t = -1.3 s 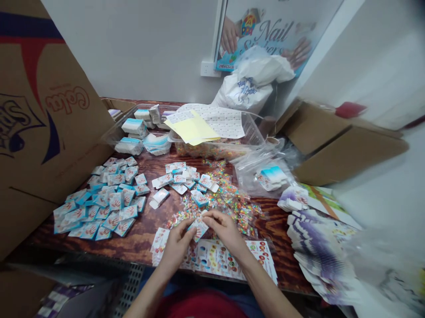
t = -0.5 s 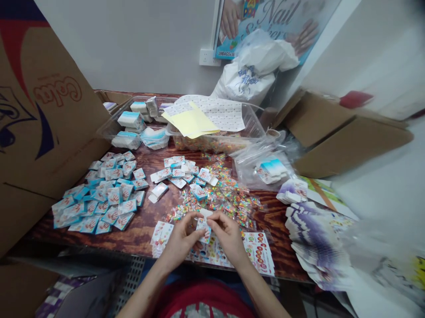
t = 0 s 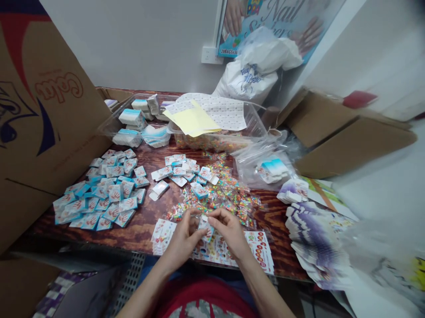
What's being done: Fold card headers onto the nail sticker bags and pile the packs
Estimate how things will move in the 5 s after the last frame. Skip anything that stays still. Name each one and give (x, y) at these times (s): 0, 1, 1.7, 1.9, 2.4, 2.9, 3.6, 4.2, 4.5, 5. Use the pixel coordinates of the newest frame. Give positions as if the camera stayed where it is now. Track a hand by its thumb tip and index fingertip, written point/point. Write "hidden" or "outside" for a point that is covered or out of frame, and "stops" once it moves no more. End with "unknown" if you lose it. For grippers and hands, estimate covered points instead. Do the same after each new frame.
small blue and white card box: (205, 227) (106, 180) hidden hidden hidden hidden hidden hidden hidden hidden
colorful nail sticker sheet: hidden (194, 242) (195, 235) (194, 219) (205, 229) (215, 256) (199, 227) (204, 222) (204, 228) (204, 230)
small clear bag of colorful bits: hidden hidden hidden hidden hidden hidden (223, 214) (217, 221) (209, 224) (206, 229)
left hand: (207, 228)/(201, 214) (113, 180)/(98, 171) (177, 212)/(183, 206) (180, 212)/(185, 206) (202, 231)/(212, 224) (213, 235)/(217, 244) (204, 226)/(203, 239) (208, 227)/(206, 232) (210, 237)/(212, 236) (167, 190)/(166, 186)
right hand: (209, 217)/(209, 220) (220, 239)/(218, 240) (214, 233)/(218, 244) (219, 227)/(221, 237) (214, 226)/(209, 222) (206, 230)/(207, 232) (224, 209)/(223, 216) (218, 220)/(219, 224) (211, 227)/(209, 226) (208, 235)/(214, 238)

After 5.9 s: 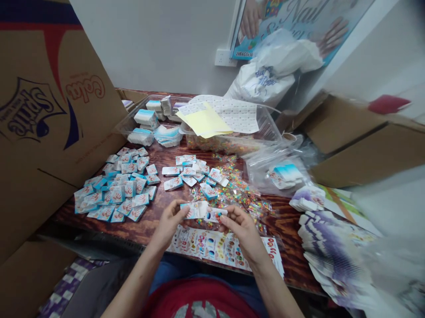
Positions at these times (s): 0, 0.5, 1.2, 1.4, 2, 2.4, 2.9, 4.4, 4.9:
small blue and white card box: (194, 210) (209, 223) (214, 228) (216, 225) (220, 228) (223, 232) (228, 241) (173, 199) (119, 182)
left hand: (190, 207)/(187, 207) (207, 219)/(206, 216) (213, 228)/(212, 229) (218, 227)/(216, 215) (225, 229)/(220, 218) (226, 233)/(217, 214) (229, 242)/(222, 218) (173, 198)/(171, 186) (125, 179)/(115, 167)
right hand: (219, 215)/(223, 216) (216, 219)/(221, 221) (220, 225)/(225, 235) (218, 214)/(219, 215) (226, 216)/(224, 209) (225, 218)/(228, 221) (228, 224)/(233, 232) (209, 232)/(206, 235) (168, 245)/(165, 248)

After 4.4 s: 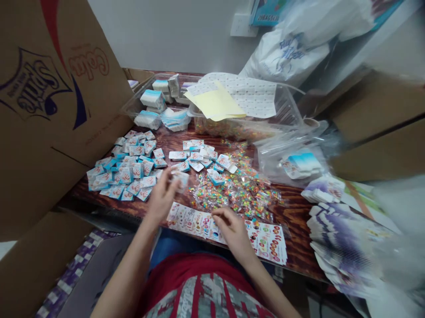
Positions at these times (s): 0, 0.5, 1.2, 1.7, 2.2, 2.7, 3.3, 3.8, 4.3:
small blue and white card box: (179, 180) (126, 162) hidden hidden hidden hidden hidden hidden hidden
colorful nail sticker sheet: hidden hidden (220, 225) (220, 225) (224, 222) (227, 215) (243, 202) (225, 228) (231, 216)
left hand: (179, 180)/(178, 168) (132, 160)/(122, 147) (189, 197)/(193, 192) (212, 231)/(217, 212) (211, 215)/(212, 221) (213, 205)/(213, 208) (231, 212)/(238, 195) (225, 210)/(228, 203) (222, 204)/(218, 215)
right hand: (214, 214)/(211, 217) (174, 224)/(171, 226) (244, 198)/(241, 188) (231, 231)/(228, 222) (229, 219)/(229, 225) (231, 212)/(238, 224) (234, 207)/(226, 211) (230, 213)/(225, 219) (227, 219)/(230, 228)

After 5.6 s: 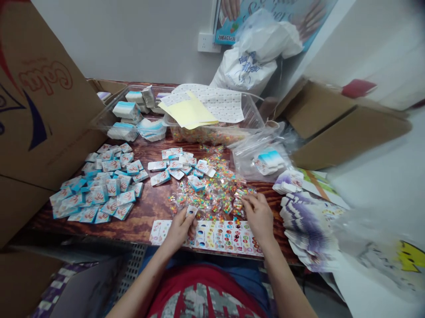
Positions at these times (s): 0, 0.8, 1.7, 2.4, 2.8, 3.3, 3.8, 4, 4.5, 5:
small blue and white card box: (160, 178) (160, 178) (165, 177) (186, 209) (196, 217) (196, 217) (198, 219) (198, 219) (204, 224) (207, 217)
colorful nail sticker sheet: (191, 212) (203, 224) (202, 231) (210, 209) (211, 218) (207, 215) hidden hidden hidden hidden
small clear bag of colorful bits: (240, 195) hidden (205, 229) (212, 207) (212, 217) hidden hidden hidden hidden hidden
left hand: (198, 212)/(195, 220) (210, 232)/(209, 236) (166, 181)/(166, 168) (188, 219)/(187, 197) (190, 226)/(195, 209) (191, 226)/(198, 210) (191, 227)/(200, 210) (192, 227)/(199, 210) (204, 224)/(204, 219) (206, 221)/(209, 210)
right hand: (244, 198)/(240, 200) (206, 224)/(208, 227) (203, 232)/(209, 234) (214, 206)/(218, 209) (211, 214)/(218, 217) (207, 214)/(212, 218) (206, 215)/(207, 222) (205, 213)/(203, 219) (207, 218)/(206, 221) (210, 211)/(213, 208)

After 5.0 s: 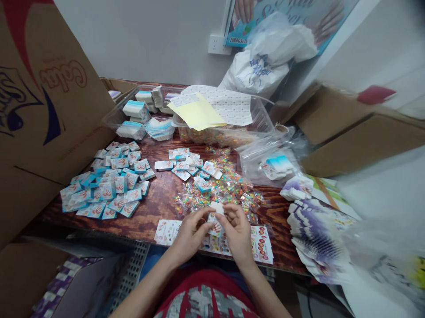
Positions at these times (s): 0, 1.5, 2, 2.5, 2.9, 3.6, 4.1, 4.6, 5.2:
small blue and white card box: (215, 219) (210, 234) (106, 168) hidden hidden hidden hidden hidden hidden
colorful nail sticker sheet: hidden hidden (196, 235) (197, 231) (205, 207) (213, 246) (212, 220) (213, 222) (216, 223)
left hand: (213, 223)/(216, 212) (210, 232)/(212, 219) (105, 167)/(96, 153) (181, 204)/(185, 196) (212, 230)/(212, 206) (213, 223)/(217, 226) (206, 211)/(209, 215) (206, 213)/(209, 217) (206, 214)/(209, 214)
right hand: (218, 213)/(221, 210) (217, 226)/(215, 232) (218, 236)/(217, 235) (216, 227)/(221, 238) (221, 219)/(222, 231) (211, 220)/(210, 227) (217, 223)/(215, 219) (217, 223)/(217, 224) (216, 224)/(217, 228)

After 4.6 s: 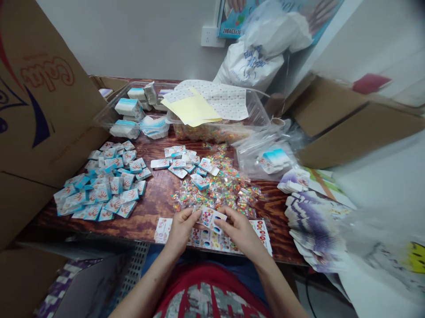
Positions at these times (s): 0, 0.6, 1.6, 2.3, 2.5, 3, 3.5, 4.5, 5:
small blue and white card box: (200, 182) (200, 182) (200, 182) (200, 182) (200, 182) (197, 180) (197, 188) (199, 214) (199, 209)
colorful nail sticker sheet: (210, 219) (213, 220) (215, 217) (208, 212) (211, 212) (227, 217) (209, 213) (210, 214) (216, 205)
small clear bag of colorful bits: hidden hidden hidden (231, 206) (218, 212) (231, 218) (214, 213) (213, 213) (219, 204)
left hand: (203, 211)/(206, 215) (203, 212)/(206, 211) (218, 219)/(221, 221) (214, 214)/(211, 215) (214, 216)/(215, 219) (205, 201)/(211, 192) (200, 190)/(200, 177) (199, 217)/(197, 212) (197, 212)/(197, 207)
right hand: (214, 220)/(215, 221) (213, 221)/(214, 225) (215, 222)/(217, 218) (234, 206)/(232, 210) (220, 212)/(218, 219) (227, 214)/(232, 220) (214, 210)/(219, 214) (214, 210)/(217, 213) (219, 200)/(224, 205)

